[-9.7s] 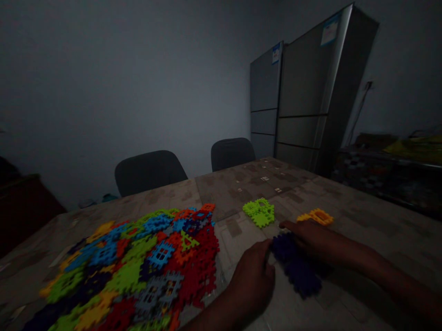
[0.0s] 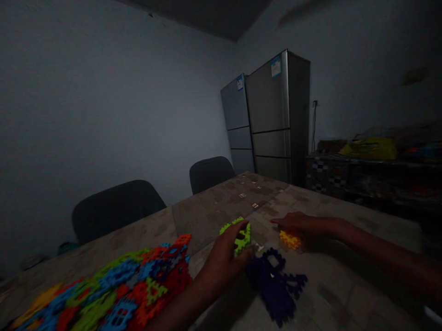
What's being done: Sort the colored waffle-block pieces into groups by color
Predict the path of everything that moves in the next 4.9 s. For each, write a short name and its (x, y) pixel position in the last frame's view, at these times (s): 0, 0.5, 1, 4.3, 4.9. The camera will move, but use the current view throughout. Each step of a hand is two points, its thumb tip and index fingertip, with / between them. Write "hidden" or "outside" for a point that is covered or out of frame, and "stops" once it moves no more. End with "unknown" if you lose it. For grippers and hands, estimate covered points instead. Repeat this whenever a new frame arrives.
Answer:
right hand: (305, 248)/(271, 220) (298, 246)/(268, 224) (233, 259)/(210, 243) outside outside

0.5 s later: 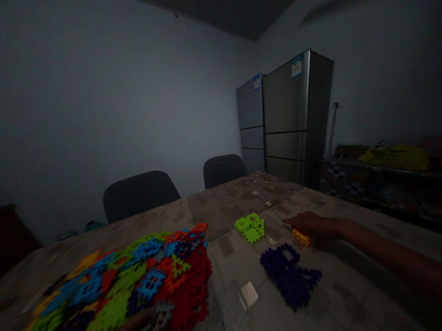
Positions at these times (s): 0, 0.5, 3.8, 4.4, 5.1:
right hand: (313, 246)/(282, 222) (255, 245)/(234, 229) outside outside outside

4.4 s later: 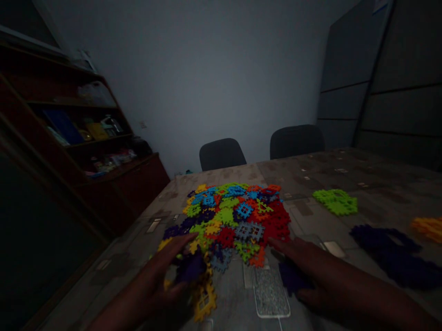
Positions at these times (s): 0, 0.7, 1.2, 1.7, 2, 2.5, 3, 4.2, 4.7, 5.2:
solid purple square waffle block: (294, 277) (251, 292) (243, 301) stops
purple triangle waffle block: hidden hidden hidden hidden (254, 288) (302, 308) stops
left hand: (185, 279)/(197, 239) (187, 251)/(192, 237) (193, 272)/(205, 260) unknown
right hand: (310, 296)/(271, 242) (272, 320)/(240, 257) (269, 319)/(232, 264) (291, 282)/(274, 259) (296, 262)/(278, 246) (306, 285)/(283, 256) (303, 296)/(283, 265) (284, 266)/(271, 251) (298, 272)/(299, 284) (317, 297)/(291, 275)

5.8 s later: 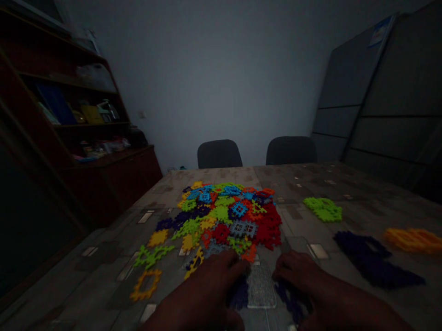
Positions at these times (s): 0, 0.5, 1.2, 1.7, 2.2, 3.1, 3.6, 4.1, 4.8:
purple window waffle block: hidden hidden hidden hidden hidden (242, 255) (246, 282) (259, 281) (259, 281)
left hand: (240, 329)/(251, 270) (234, 320)/(252, 274) (237, 321)/(251, 280) (232, 221)/(234, 219) (231, 215)/(235, 217) (248, 261)/(244, 237) (244, 297)/(250, 272) (242, 285)/(257, 272) unknown
right hand: outside/(275, 288) (319, 329)/(281, 294) (283, 298)/(274, 284) unknown

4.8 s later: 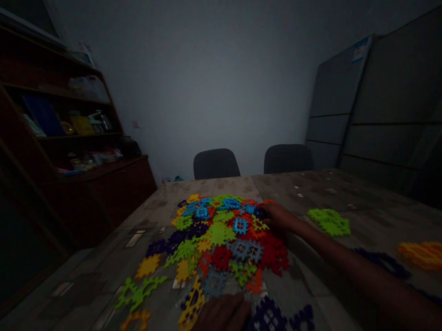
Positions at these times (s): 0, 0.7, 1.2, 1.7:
purple open-frame waffle block: (261, 212) (275, 235) (290, 287) (290, 287)
right hand: (257, 219)/(256, 213) (281, 234)/(274, 227) (309, 285)/(295, 265) unknown

